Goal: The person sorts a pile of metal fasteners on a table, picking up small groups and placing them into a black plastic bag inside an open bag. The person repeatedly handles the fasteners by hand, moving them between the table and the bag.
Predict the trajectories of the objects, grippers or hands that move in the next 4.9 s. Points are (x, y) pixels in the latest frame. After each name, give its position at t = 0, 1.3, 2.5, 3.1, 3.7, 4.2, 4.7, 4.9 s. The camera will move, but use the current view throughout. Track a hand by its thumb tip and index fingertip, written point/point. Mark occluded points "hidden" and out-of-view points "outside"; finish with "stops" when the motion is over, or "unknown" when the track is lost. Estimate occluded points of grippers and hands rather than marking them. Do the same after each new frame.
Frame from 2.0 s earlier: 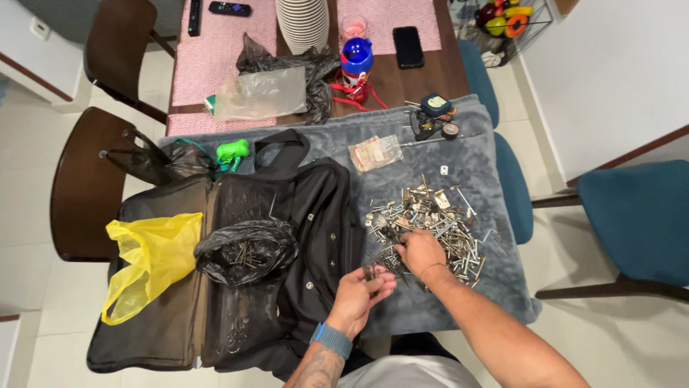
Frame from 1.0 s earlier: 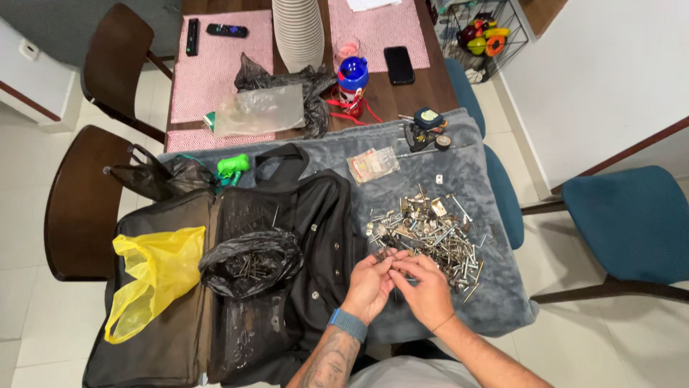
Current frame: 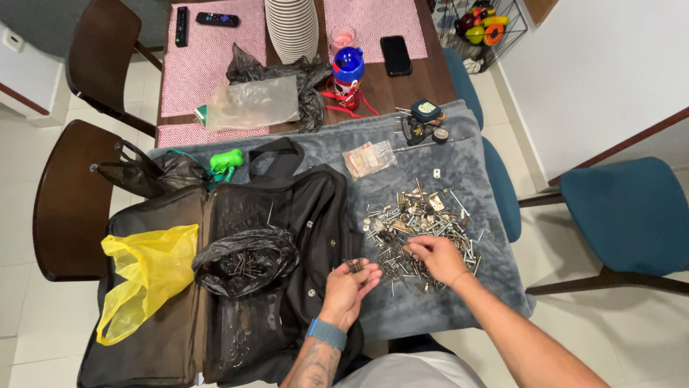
small bunch of dark nails: (355, 266) (358, 273) (374, 280) (385, 329) (366, 347) (233, 293) hidden hidden
left hand: (365, 268)/(368, 261) (367, 277)/(370, 269) (380, 283)/(385, 274) (390, 321)/(398, 317) (373, 339)/(376, 331) (245, 294)/(242, 283) (233, 276)/(238, 260) (229, 280)/(233, 270)
right hand: (410, 247)/(407, 243) (405, 281)/(406, 275) (386, 294)/(387, 286) (396, 384)/(378, 323) outside/(357, 350) (280, 322)/(279, 290) (275, 323)/(284, 298) (273, 319)/(282, 297)

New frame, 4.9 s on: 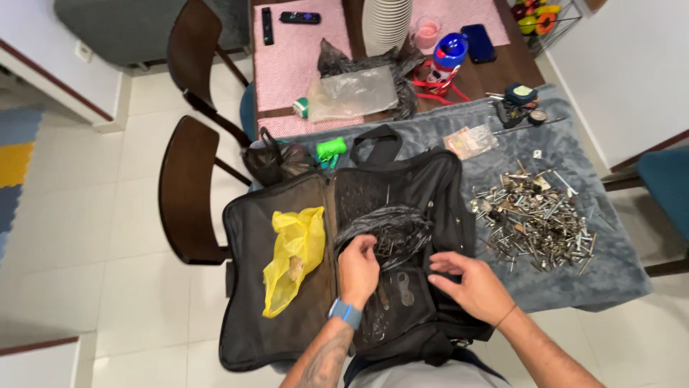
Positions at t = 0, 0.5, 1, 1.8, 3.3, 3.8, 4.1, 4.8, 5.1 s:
small bunch of dark nails: hidden hidden hidden hidden hidden (516, 232) (515, 234) (501, 251) (490, 241)
left hand: (370, 247)/(372, 237) (472, 264)/(473, 253) (499, 257)/(490, 247) (513, 256)/(504, 252) (504, 251)/(508, 251) (519, 232)/(523, 228) (519, 236)/(521, 230) (509, 253)/(512, 249) (498, 242)/(500, 238)
right hand: (432, 278)/(433, 259) (482, 264)/(482, 252) (541, 250)/(538, 241) (523, 225)/(521, 224) (519, 226)/(516, 222) (536, 235)/(532, 231) (538, 249)/(537, 242) (515, 221)/(512, 218) (537, 223)/(530, 219)

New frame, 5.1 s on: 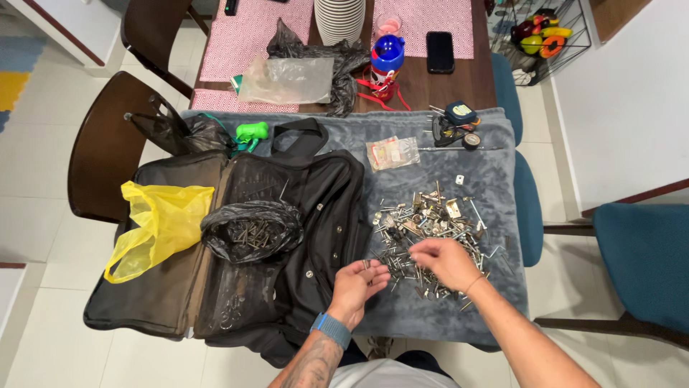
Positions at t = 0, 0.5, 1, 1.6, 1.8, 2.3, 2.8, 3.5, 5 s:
small bunch of dark nails: (366, 265) (382, 277) (359, 275) (355, 275) (360, 272) (362, 272) (342, 272) (357, 271) hidden
left hand: (372, 267)/(378, 264) (390, 282)/(397, 281) (366, 275)/(369, 273) (362, 276)/(367, 270) (367, 273)/(371, 270) (361, 261)/(370, 260) (347, 270)/(352, 261) (349, 244)/(368, 258) (357, 257)/(361, 274)
right hand: (412, 257)/(408, 251) (398, 269)/(393, 257) (384, 251)/(393, 249) (389, 248)/(392, 248) (401, 252)/(397, 251) (408, 259)/(407, 252) (380, 258)/(383, 254) (392, 251)/(389, 241) (380, 279)/(378, 263)

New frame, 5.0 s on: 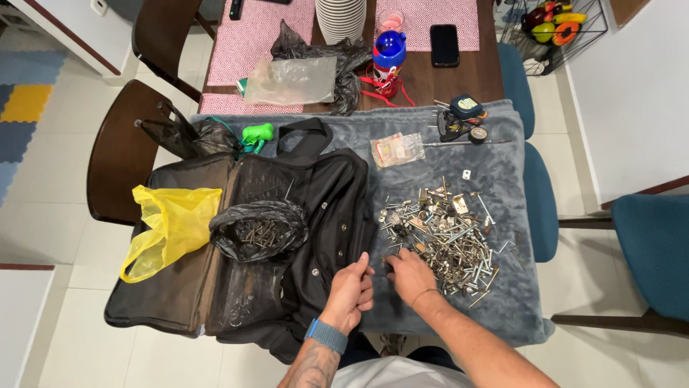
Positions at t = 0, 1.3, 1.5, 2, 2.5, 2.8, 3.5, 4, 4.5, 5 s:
small bunch of dark nails: hidden (368, 278) (369, 282) (386, 277) (376, 276) (370, 286) (390, 285) (387, 280) (383, 274) (379, 279)
left hand: (365, 255)/(369, 272) (370, 270)/(370, 254) (372, 264)/(373, 258) (385, 255)/(394, 254) (368, 255)/(383, 257) (368, 261)/(380, 263) (387, 258)/(399, 265) (372, 248)/(384, 267) (374, 248)/(389, 258) (373, 240)/(381, 264)
right hand: (389, 276)/(386, 260) (402, 279)/(403, 269) (402, 286)/(404, 277) (413, 271)/(408, 264) (431, 241)/(431, 235) (405, 266)/(404, 259) (402, 280)/(398, 276) (417, 273)/(418, 267) (414, 264)/(413, 262) (419, 268)/(420, 262)

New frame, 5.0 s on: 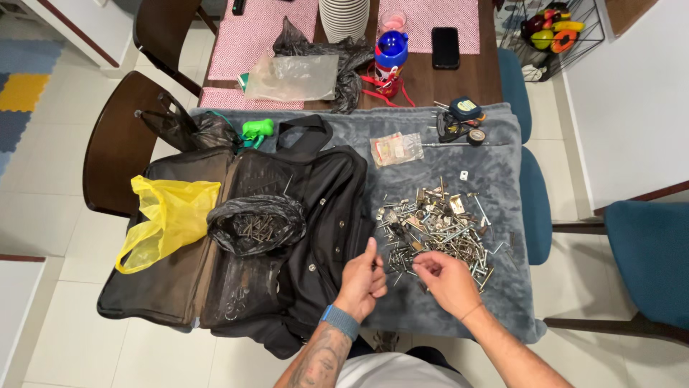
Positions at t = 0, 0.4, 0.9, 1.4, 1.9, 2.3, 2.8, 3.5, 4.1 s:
small bunch of dark nails: (376, 278) (373, 282) (369, 286) (368, 286) (370, 284) (392, 290) (372, 300) (265, 259) hidden
left hand: (370, 239)/(378, 263) (367, 245)/(371, 269) (367, 252)/(374, 272) (367, 257)/(373, 266) (375, 276)/(377, 262) (382, 251)/(403, 268) (353, 261)/(386, 278) (274, 249)/(275, 246) (262, 232)/(266, 216)
right hand: (416, 268)/(417, 262) (396, 275)/(390, 267) (400, 270)/(399, 266) (398, 278)/(397, 272) (407, 266)/(406, 260) (396, 294)/(394, 285) (376, 328)/(365, 285) (292, 265)/(296, 254) (289, 279)/(296, 269)

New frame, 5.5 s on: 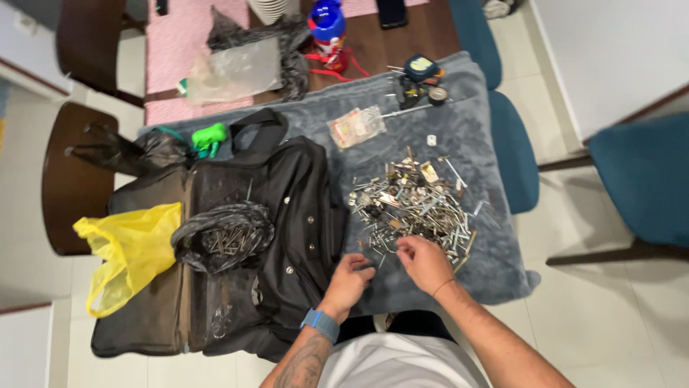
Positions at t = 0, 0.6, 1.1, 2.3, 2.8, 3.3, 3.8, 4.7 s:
left hand: (373, 270)/(365, 257) (368, 265)/(365, 260) (366, 265)/(365, 261) (366, 257)/(366, 254) (366, 256)/(367, 254) (364, 259)/(365, 257) (368, 245)/(367, 241) (343, 225)/(366, 231)
right hand: (399, 252)/(398, 243) (392, 245)/(395, 243) (374, 235)/(372, 229) (376, 240)/(376, 236) (377, 245)/(375, 239) (375, 236)/(375, 228) (375, 244)/(375, 237) (360, 249)/(355, 240)

